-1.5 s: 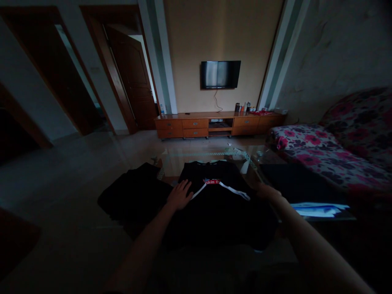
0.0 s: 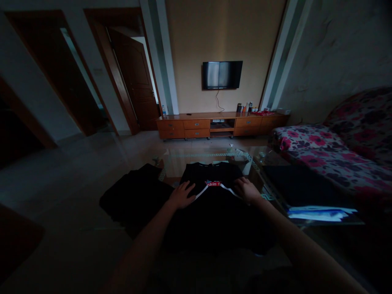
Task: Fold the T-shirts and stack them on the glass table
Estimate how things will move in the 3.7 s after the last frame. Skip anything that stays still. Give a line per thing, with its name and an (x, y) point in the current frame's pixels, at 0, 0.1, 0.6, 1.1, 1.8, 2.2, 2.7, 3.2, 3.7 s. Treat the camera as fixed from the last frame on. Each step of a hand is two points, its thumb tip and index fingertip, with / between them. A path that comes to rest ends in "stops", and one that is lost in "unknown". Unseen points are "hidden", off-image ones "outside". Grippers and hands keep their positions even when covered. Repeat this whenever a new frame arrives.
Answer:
black T-shirt with red logo and white trim: (214, 211) (214, 209) (214, 209) (214, 209) (214, 209) (214, 209) (214, 209) (213, 208) (215, 197)
left hand: (195, 196)/(195, 185) (196, 193)/(195, 184) (195, 179)/(192, 173) (190, 171)/(187, 165) (193, 173)/(188, 166) (194, 174)/(187, 166) (192, 180)/(192, 178) (191, 199)/(188, 188) (195, 180)/(192, 171)
right hand: (236, 188)/(234, 185) (233, 189)/(230, 181) (229, 184)/(228, 179) (228, 181)/(230, 173) (227, 176)/(231, 168) (224, 173)/(232, 165) (231, 179)/(232, 174) (238, 197)/(238, 186) (233, 177)/(236, 170)

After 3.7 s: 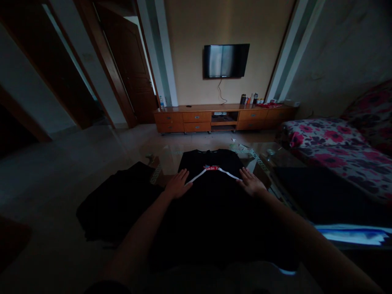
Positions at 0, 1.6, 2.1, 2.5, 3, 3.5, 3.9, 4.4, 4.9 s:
left hand: (192, 183)/(189, 172) (156, 232)/(152, 228) (153, 238)/(152, 238) (157, 252)/(162, 227) (151, 221)/(152, 204) (153, 226)/(157, 206) (127, 217)/(136, 207) (88, 287)/(102, 273) unknown
right hand: (238, 180)/(241, 171) (280, 221)/(280, 213) unknown

